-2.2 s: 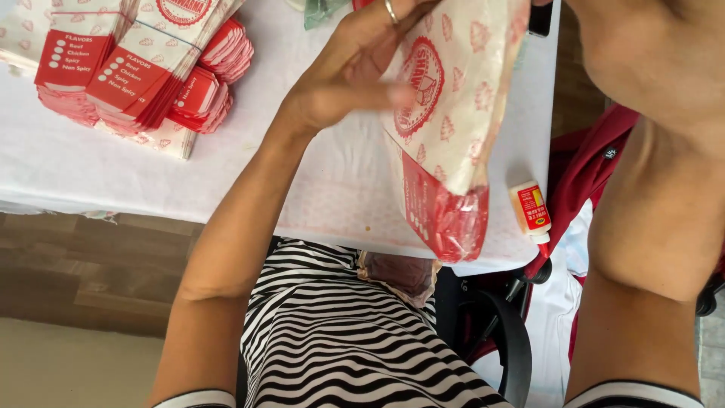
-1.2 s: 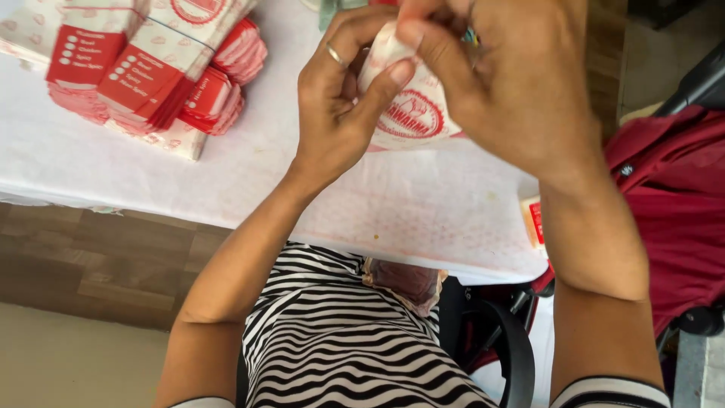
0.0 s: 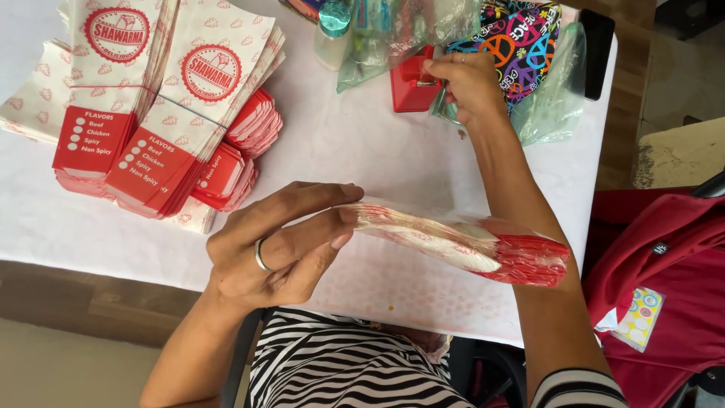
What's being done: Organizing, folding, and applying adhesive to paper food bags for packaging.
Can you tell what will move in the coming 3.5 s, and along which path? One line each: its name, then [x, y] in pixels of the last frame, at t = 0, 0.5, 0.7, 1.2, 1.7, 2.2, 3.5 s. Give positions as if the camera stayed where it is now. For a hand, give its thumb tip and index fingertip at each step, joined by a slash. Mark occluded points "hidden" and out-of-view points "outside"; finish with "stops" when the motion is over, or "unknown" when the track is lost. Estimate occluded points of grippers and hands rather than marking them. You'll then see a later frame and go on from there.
plastic-wrapped pack of shawarma paper bags: [453, 240] [462, 244] [457, 242] [429, 211] [415, 221] [434, 247] [389, 215]
left hand: [342, 226]/[345, 217] [347, 227]/[349, 218] [345, 228]/[348, 219] [297, 201]/[343, 184] [341, 231]/[340, 193] [342, 261]/[334, 221] [380, 163]/[373, 130]
right hand: [426, 65]/[427, 70] [429, 109]/[429, 111] [432, 107]/[432, 110] [526, 77]/[506, 102] [452, 159]/[439, 182] [395, 200]/[373, 176] [507, 212]/[527, 177]

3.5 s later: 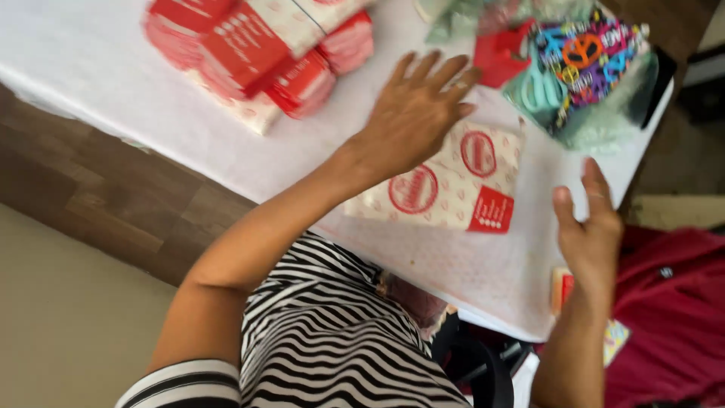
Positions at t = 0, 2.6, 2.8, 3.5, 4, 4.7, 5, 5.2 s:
translucent green plastic bag of supplies: [476, 17] outside outside outside outside outside outside [486, 58]
small yellow label: hidden hidden hidden hidden hidden outside outside [549, 30]
right hand: [563, 191]/[589, 165] outside outside outside outside outside outside [537, 38]/[552, 25]

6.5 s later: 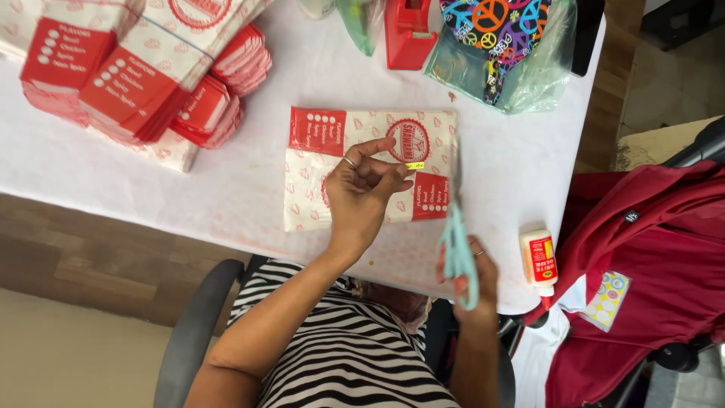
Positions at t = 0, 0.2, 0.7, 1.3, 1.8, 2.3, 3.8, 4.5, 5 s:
mint-handled scissors: [457, 224] [429, 245] [412, 248] [405, 245] [465, 241] [466, 227] stops
small yellow label: [412, 165] [409, 187] [398, 205] [390, 203] hidden hidden [386, 159] stops
left hand: [401, 169]/[393, 144] [401, 190]/[393, 166] [395, 203]/[387, 181] [390, 204]/[384, 182] [369, 164]/[378, 159] [377, 161]/[383, 159] [377, 161]/[380, 136] stops
right hand: [459, 282]/[451, 244] [431, 311]/[423, 272] [414, 306]/[409, 270] [408, 292]/[404, 269] [442, 276]/[463, 269] [446, 216]/[452, 199] [395, 169]/[390, 160] [387, 165]/[387, 164] [387, 167]/[387, 166]

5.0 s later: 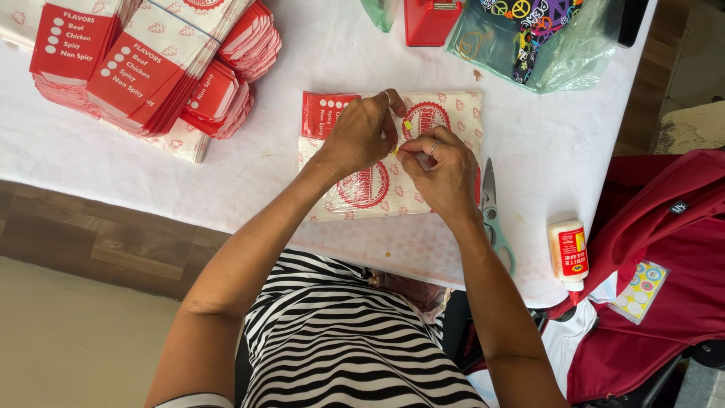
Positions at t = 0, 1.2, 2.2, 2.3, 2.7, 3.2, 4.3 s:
left hand: [388, 146]/[399, 119] [384, 142]/[395, 118] [386, 136]/[391, 114] [397, 128]/[395, 109] [404, 122]/[393, 105] [381, 127]/[399, 94] [367, 134]/[388, 104]
right hand: [402, 154]/[402, 154] [444, 23]/[445, 28] [412, 143]/[411, 138] [406, 145]/[407, 139] [406, 137]/[409, 134] [405, 145]/[427, 144] [412, 168]/[419, 167]

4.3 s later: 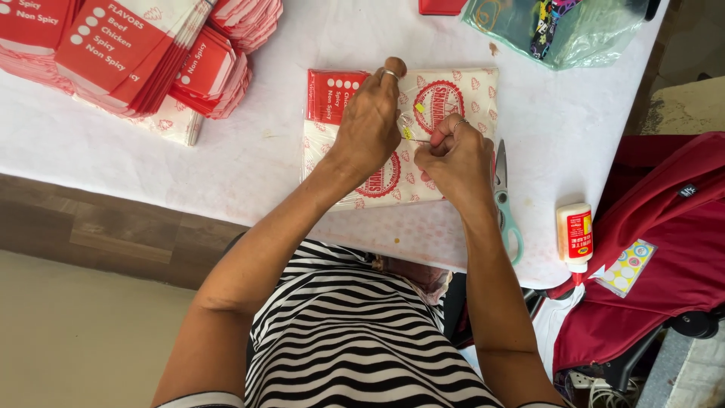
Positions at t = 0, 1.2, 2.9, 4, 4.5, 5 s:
plastic-wrapped pack of shawarma paper bags: [170, 122] [175, 112] [111, 303] [342, 96] [418, 141] [411, 138]
small yellow label piece: [420, 108] [420, 108] [420, 108] hidden [520, 113] [478, 122]
left hand: [375, 115]/[401, 82] [119, 116]/[93, 105] outside [203, 122]/[177, 77] [330, 151]/[316, 120] [335, 155]/[310, 121]
right hand: [425, 152]/[433, 151] [283, 81]/[288, 44] [358, 137]/[296, 138] [568, 78]/[561, 76] [533, 113]/[533, 111] [438, 131]/[436, 132]

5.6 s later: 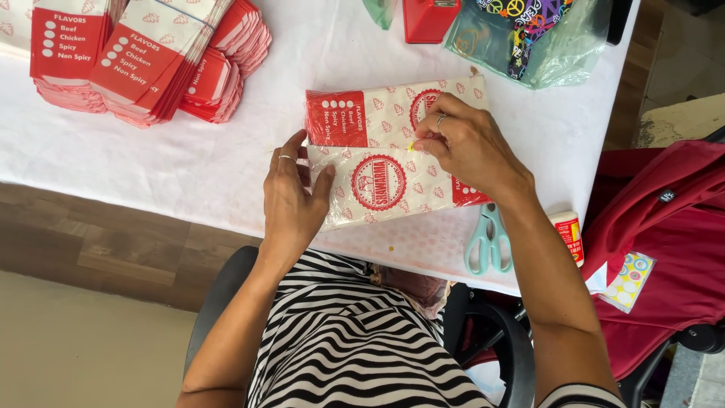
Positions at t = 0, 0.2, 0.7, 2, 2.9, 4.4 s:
left hand: [327, 173]/[301, 137] [328, 175]/[299, 138] [380, 80]/[379, 44] [427, 11]/outside [414, 146]/[408, 137] [399, 156]/[385, 144]
right hand: [419, 144]/[419, 142] [418, 141]/[418, 140] [470, 15]/[466, 19] [493, 47]/[484, 49] [450, 104]/[434, 100] [421, 134]/[430, 140]

